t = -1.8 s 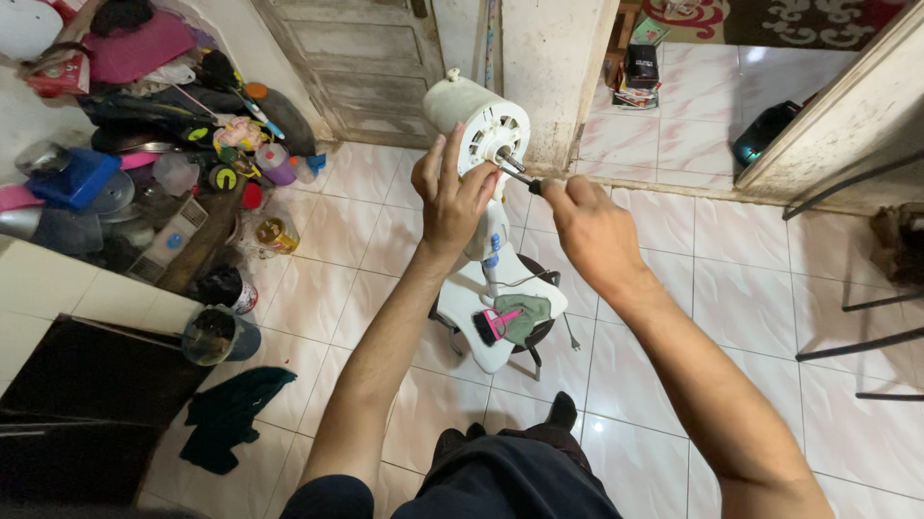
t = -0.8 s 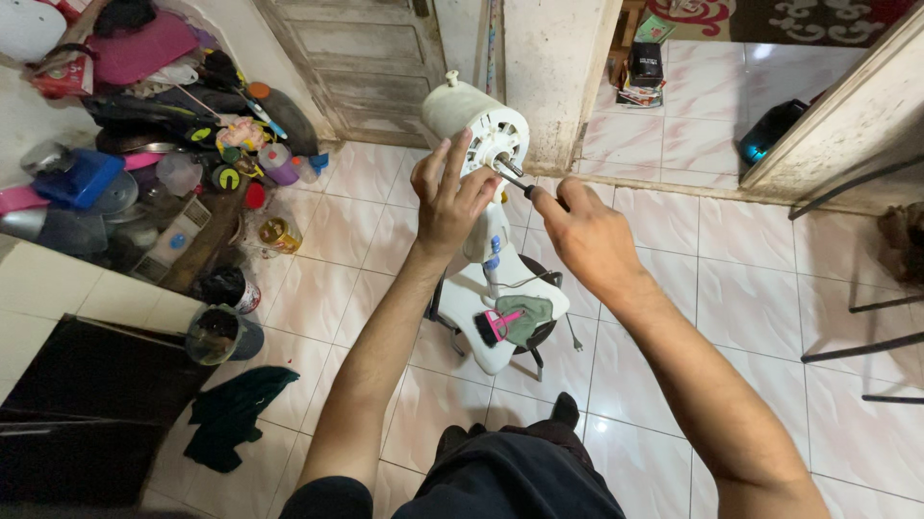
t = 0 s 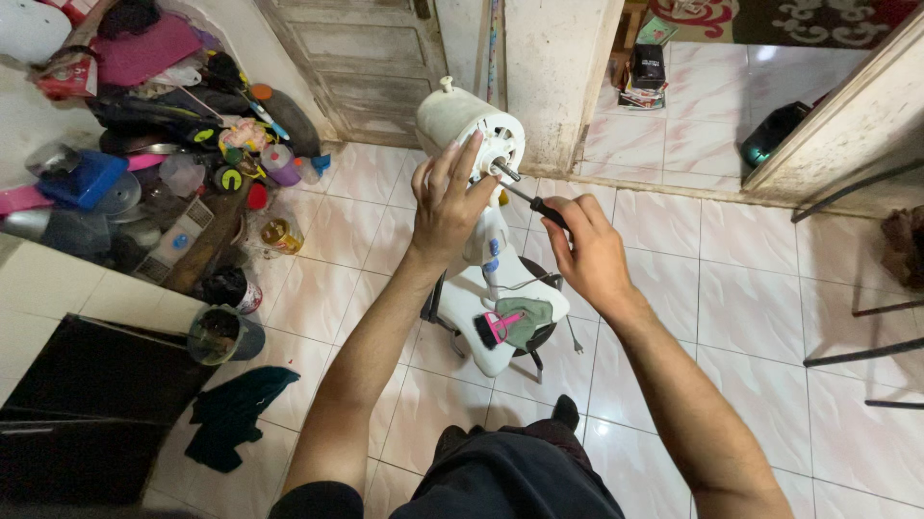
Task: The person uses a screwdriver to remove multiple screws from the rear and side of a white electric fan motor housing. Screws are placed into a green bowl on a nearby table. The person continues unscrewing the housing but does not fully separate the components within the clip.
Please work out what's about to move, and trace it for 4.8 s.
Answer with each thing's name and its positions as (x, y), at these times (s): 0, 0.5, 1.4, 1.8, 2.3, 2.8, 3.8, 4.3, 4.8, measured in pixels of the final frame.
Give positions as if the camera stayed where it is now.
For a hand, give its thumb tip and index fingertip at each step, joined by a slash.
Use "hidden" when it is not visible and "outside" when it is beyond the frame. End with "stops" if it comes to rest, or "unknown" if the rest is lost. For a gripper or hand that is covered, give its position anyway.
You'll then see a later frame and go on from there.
black-handled screwdriver: (537, 205) (552, 220) (528, 222) (533, 215) (530, 213) (528, 211) (562, 221) (567, 226) (564, 235)
left hand: (494, 182)/(493, 180) (498, 190)/(494, 167) (486, 190)/(470, 176) (497, 187)/(486, 174) (495, 189)/(485, 176) (497, 189)/(486, 179) (508, 185)/(529, 164) (499, 183)/(526, 156) (505, 178)/(493, 175)
right hand: (546, 223)/(547, 203) (557, 234)/(560, 220) (537, 237)/(535, 220) (539, 229)/(539, 213) (538, 228)/(536, 212) (540, 224)/(538, 220) (569, 234)/(568, 222) (574, 238)/(572, 227) (572, 248)/(570, 235)

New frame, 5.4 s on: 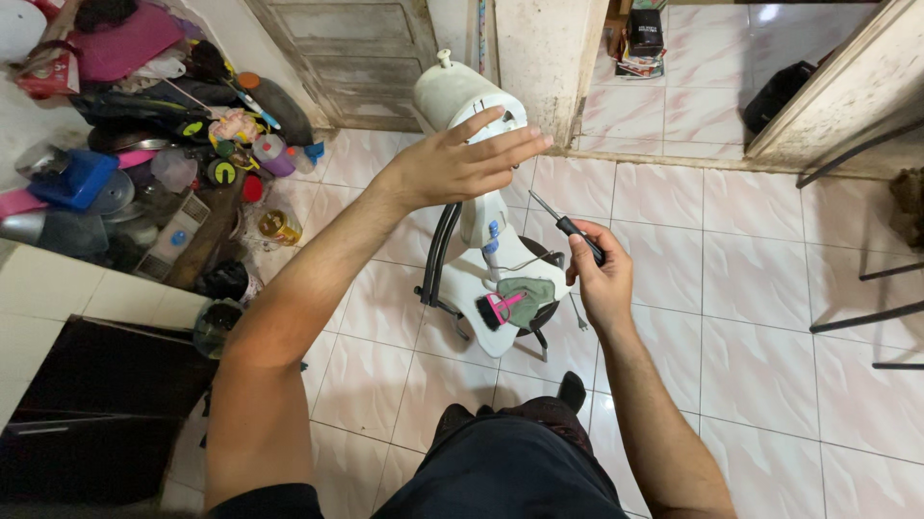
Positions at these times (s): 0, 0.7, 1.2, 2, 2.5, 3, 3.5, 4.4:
black-handled screwdriver: (564, 225) (580, 242) (676, 299) outside outside outside outside (908, 173)
small metal screw: hidden (504, 227) (562, 265) hidden hidden hidden hidden hidden
left hand: (500, 166)/(490, 169) (499, 237)/(503, 230) (544, 271)/(546, 270) (847, 290)/(847, 308) outside outside outside (771, 173)/(768, 174)
right hand: (573, 238)/(570, 226) (592, 255)/(585, 247) (689, 313)/(680, 303) outside outside outside outside (908, 180)/(897, 182)

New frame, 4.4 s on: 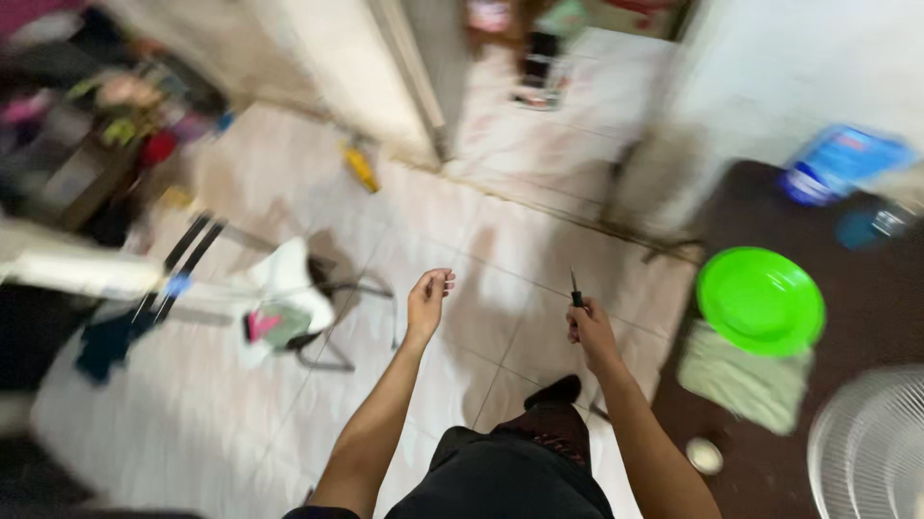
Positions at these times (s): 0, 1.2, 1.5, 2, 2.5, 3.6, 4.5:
black-handled screwdriver: (577, 297) (111, 230) outside outside (95, 182) (51, 216) (73, 206)
left hand: (441, 272)/(451, 269) outside outside (58, 220)/(54, 197) (51, 199)/(24, 198) (0, 175)/outside (1, 179)/outside
right hand: (571, 305)/(570, 302) (108, 242)/(109, 243) outside outside (79, 182)/(95, 175) (50, 232)/(65, 224) (67, 218)/(81, 216)

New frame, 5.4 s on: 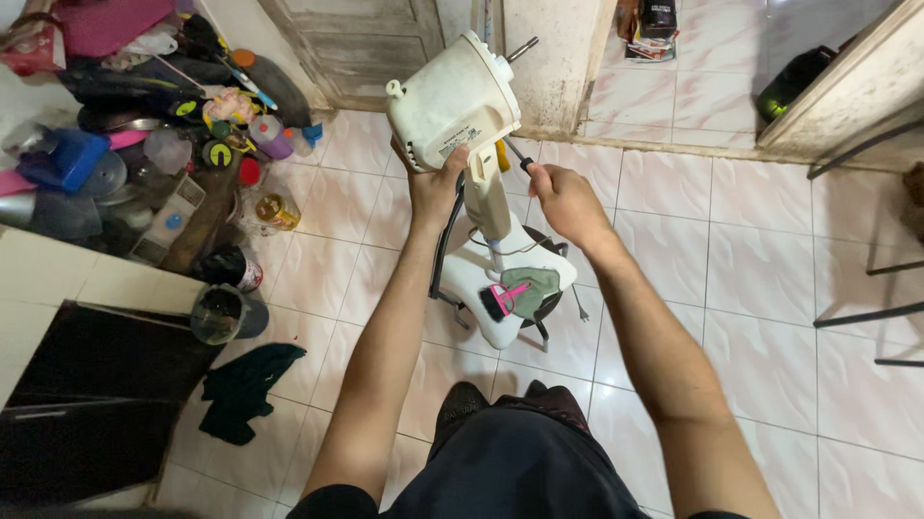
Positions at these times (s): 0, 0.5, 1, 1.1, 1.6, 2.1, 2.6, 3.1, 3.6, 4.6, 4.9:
left hand: (464, 149)/(413, 122) (466, 149)/(414, 119) (462, 146)/(393, 131) (463, 146)/(394, 129) (458, 146)/(394, 127) (462, 153)/(421, 128) (495, 208)/(503, 192) (471, 155)/(494, 129) (493, 165)/(495, 134) (479, 154)/(497, 128) (480, 152)/(495, 133)
right hand: (534, 165)/(532, 193) (523, 165)/(542, 169) (529, 150)/(528, 169) (524, 156)/(537, 155) (533, 164)/(538, 158) (531, 170)/(535, 154) (527, 175)/(529, 168) (537, 177)/(536, 165) (539, 165)/(541, 166) (529, 178)/(528, 165) (533, 168)/(537, 183)

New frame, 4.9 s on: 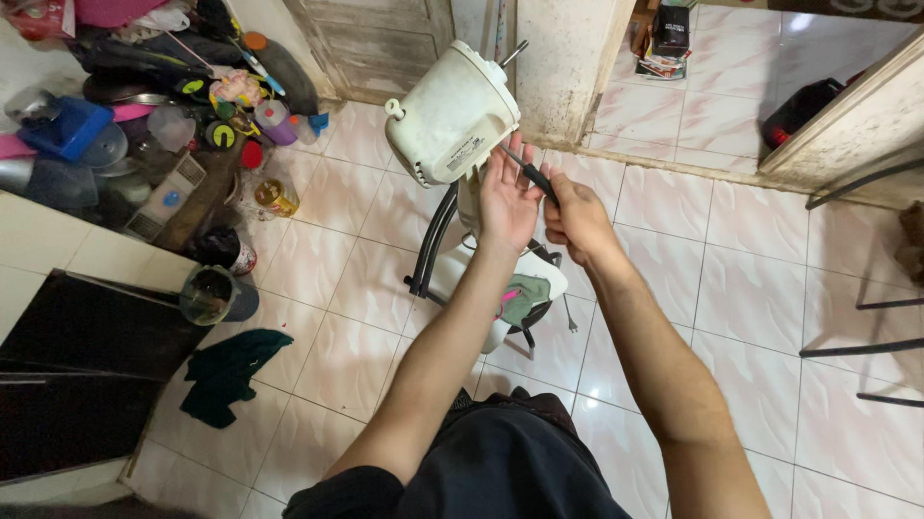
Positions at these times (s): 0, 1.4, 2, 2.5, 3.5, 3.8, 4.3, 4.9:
black-handled screwdriver: (530, 172) (552, 249) (626, 313) (857, 437) outside outside outside outside
small metal screw: hidden (529, 214) (538, 236) hidden hidden hidden hidden hidden
left hand: (489, 157)/(506, 139) (526, 218)/(534, 213) (529, 238)/(547, 232) (689, 323)/(689, 339) outside outside outside outside
right hand: (541, 177)/(544, 192) (564, 261)/(550, 259) (632, 328)/(614, 322) (859, 453)/(836, 439) outside outside outside outside

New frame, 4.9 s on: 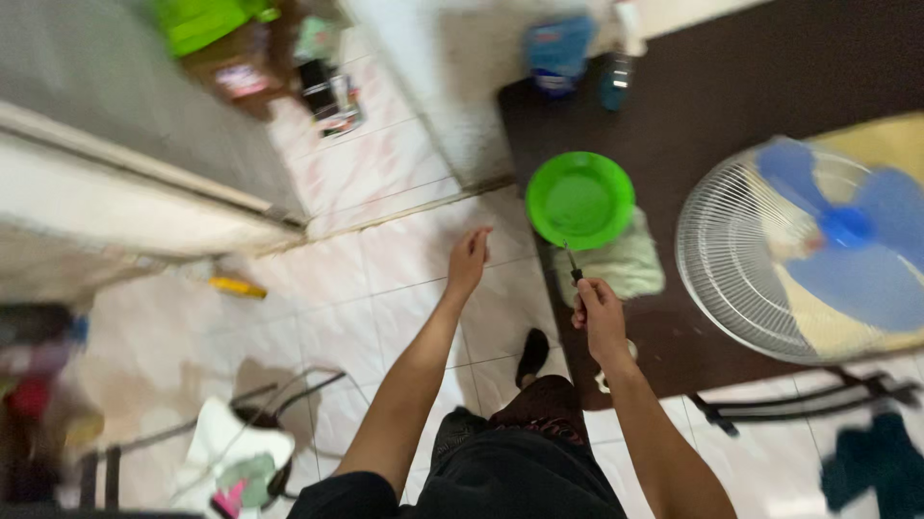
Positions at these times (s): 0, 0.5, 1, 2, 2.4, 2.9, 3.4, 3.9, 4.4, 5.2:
black-handled screwdriver: (576, 274) (340, 358) (189, 506) (61, 495) (46, 514) outside outside outside outside outside
left hand: (485, 235)/(492, 232) (213, 492)/(209, 477) outside outside outside outside outside outside outside outside
right hand: (583, 280)/(577, 287) (345, 363)/(348, 366) (191, 506)/(213, 511) (66, 493)/(85, 505) (51, 512)/outside outside outside outside outside outside

